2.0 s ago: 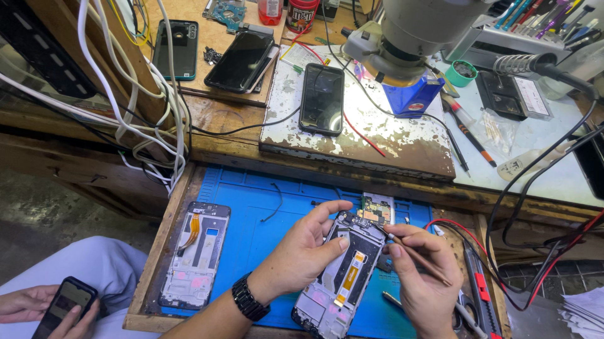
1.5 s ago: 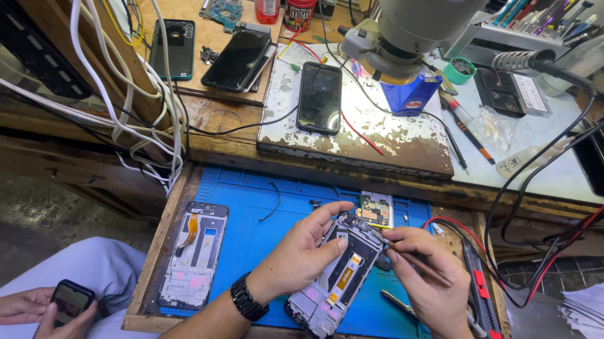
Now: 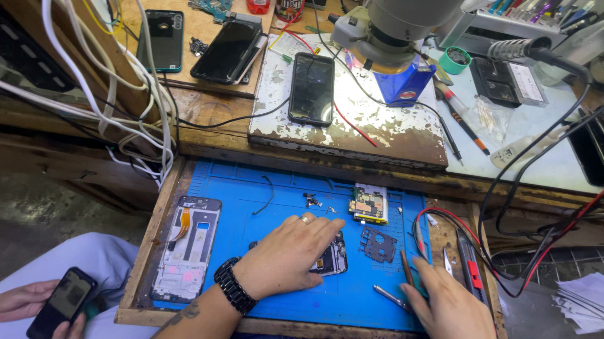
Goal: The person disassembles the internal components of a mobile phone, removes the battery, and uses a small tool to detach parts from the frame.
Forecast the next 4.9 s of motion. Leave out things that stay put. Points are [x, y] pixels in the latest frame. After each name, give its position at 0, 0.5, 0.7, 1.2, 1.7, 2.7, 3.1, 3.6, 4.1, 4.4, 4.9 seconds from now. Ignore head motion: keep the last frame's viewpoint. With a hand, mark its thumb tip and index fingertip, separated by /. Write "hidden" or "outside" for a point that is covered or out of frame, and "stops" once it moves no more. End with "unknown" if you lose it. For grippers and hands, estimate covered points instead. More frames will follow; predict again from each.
silver precision screwdriver: [394, 299] [396, 257] [385, 251] [369, 251] [364, 251] [361, 253] [369, 253] [370, 252] [364, 257] [364, 256] [373, 257]
left hand: [318, 281]/[340, 222] [317, 274]/[336, 234] [320, 272]/[339, 231] [318, 272]/[335, 235] [318, 274]/[336, 232] [315, 275]/[336, 229] [320, 278]/[337, 233] [325, 266]/[332, 241] [324, 260]/[327, 237] [322, 257]/[325, 239] [332, 262]/[333, 249]
right hand: [403, 292]/[414, 259] [391, 279]/[407, 247] [378, 262]/[406, 236] [364, 260]/[386, 236] [359, 261]/[365, 238] [359, 260]/[364, 235] [365, 260]/[380, 231] [365, 259]/[381, 231] [362, 266]/[374, 238] [360, 267]/[375, 239] [369, 265]/[394, 240]

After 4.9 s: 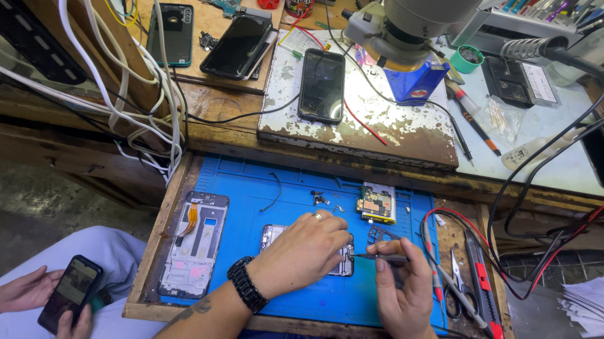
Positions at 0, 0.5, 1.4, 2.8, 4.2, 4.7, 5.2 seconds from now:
silver precision screwdriver: [385, 257] [411, 251] [395, 294] [383, 296] [380, 300] stops
left hand: [341, 261]/[342, 248] [329, 227]/[324, 227] [336, 282]/[345, 241] [336, 278]/[350, 233] [352, 270]/[336, 258] stops
right hand: [377, 265]/[404, 240] [397, 260]/[433, 237] [387, 282]/[370, 262] [374, 268]/[360, 259] [372, 275]/[356, 263] [373, 272]/[357, 263] [374, 270]/[355, 262]

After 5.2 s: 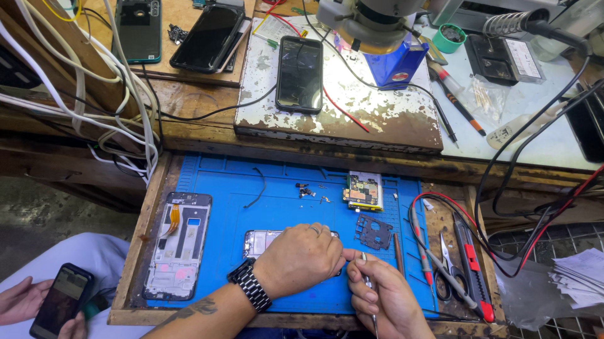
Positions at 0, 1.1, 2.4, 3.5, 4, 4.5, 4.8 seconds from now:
brown-handled craft knife: [398, 260] [398, 260] [346, 289] [386, 256] [374, 264] [389, 262] [386, 262]
silver precision screwdriver: [370, 292] [419, 274] hidden hidden hidden hidden hidden
left hand: [340, 260]/[321, 255] [338, 269]/[327, 254] [341, 263]/[338, 228] [342, 264]/[335, 238] [343, 268]/[334, 242] stops
right hand: [361, 261]/[343, 255] [403, 269]/[416, 255] [341, 298]/[345, 275] [378, 256]/[397, 246] [361, 260]/[383, 251] [369, 259]/[371, 249] [372, 258]/[373, 250]

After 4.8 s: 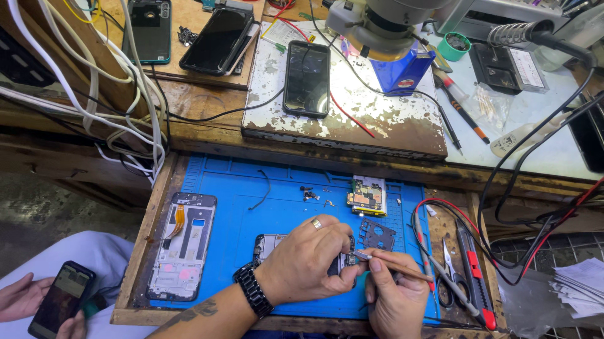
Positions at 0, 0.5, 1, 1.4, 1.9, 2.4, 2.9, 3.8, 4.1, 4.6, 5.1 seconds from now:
brown-handled craft knife: [396, 266] [397, 266] [398, 268] [395, 274] [388, 286] [397, 274] [398, 274] [404, 259] [393, 252] [389, 245] [389, 245]
small charging circuit board: [350, 258] [350, 255] [349, 255] [348, 254] [348, 255] [351, 256] [351, 256] [348, 255] [340, 250] [342, 252] [348, 246]
left hand: [355, 269]/[345, 248] [355, 272]/[330, 244] [356, 274]/[333, 249] [354, 273]/[331, 248] [353, 272]/[329, 247] [356, 276]/[333, 247] [357, 276]/[335, 250] [353, 276]/[332, 250] [343, 269]/[329, 246] [341, 270]/[331, 247] [340, 276]/[330, 245]
right hand: [378, 263]/[379, 255] [379, 261]/[380, 254] [380, 264]/[380, 255] [374, 266]/[376, 257] [365, 271]/[375, 262] [378, 267]/[382, 260] [382, 267]/[385, 261] [384, 266]/[383, 254] [393, 271]/[401, 262] [349, 260]/[355, 246] [353, 252]/[356, 237]

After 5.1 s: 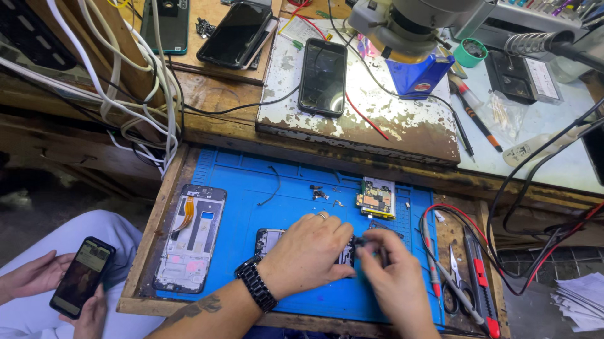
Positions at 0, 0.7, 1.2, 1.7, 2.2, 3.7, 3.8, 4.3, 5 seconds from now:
small charging circuit board: [358, 245] [343, 201] [296, 187] [298, 194] stops
left hand: [349, 275]/[340, 243] [316, 206]/[305, 204] [288, 179]/[277, 185] [296, 182]/[285, 178] [322, 240]/[314, 231] [333, 236]/[323, 227] [324, 234]/[318, 221] [287, 271]/[284, 254] [299, 265]/[296, 258]
right hand: [361, 251]/[364, 236] [345, 206]/[347, 191] [298, 196]/[300, 184] [311, 193]/[318, 185] [367, 267]/[368, 256] [368, 277]/[365, 259] [370, 280]/[366, 258] [352, 276]/[353, 254] [336, 272]/[333, 258]

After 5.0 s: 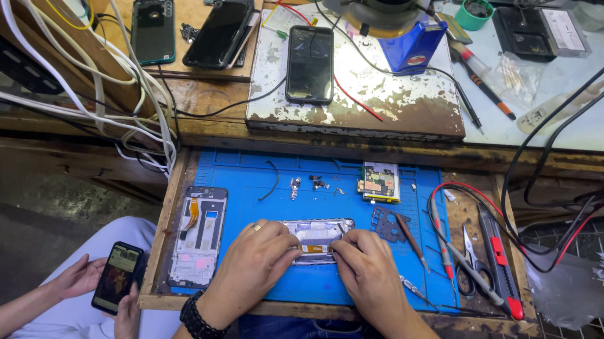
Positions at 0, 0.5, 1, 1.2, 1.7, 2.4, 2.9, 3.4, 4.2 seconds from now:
orange flex ribbon cable: [314, 250] [314, 250] [315, 251] [316, 250] [316, 249] [318, 249] [320, 248] [345, 243] [351, 243]
left hand: [297, 256]/[294, 249] [307, 267]/[305, 243] [291, 263]/[301, 251] [297, 263]/[305, 252] [303, 251]/[306, 244] [307, 248]/[311, 237] [311, 250]/[315, 238] [323, 273]/[329, 249] [325, 274]/[337, 247]
right hand: [339, 260]/[335, 247] [347, 267]/[337, 248] [347, 268]/[337, 249] [347, 267]/[337, 249] [337, 273]/[337, 256] [332, 269]/[335, 249] [323, 255]/[329, 248] [347, 244]/[354, 244] [367, 243]/[374, 245]

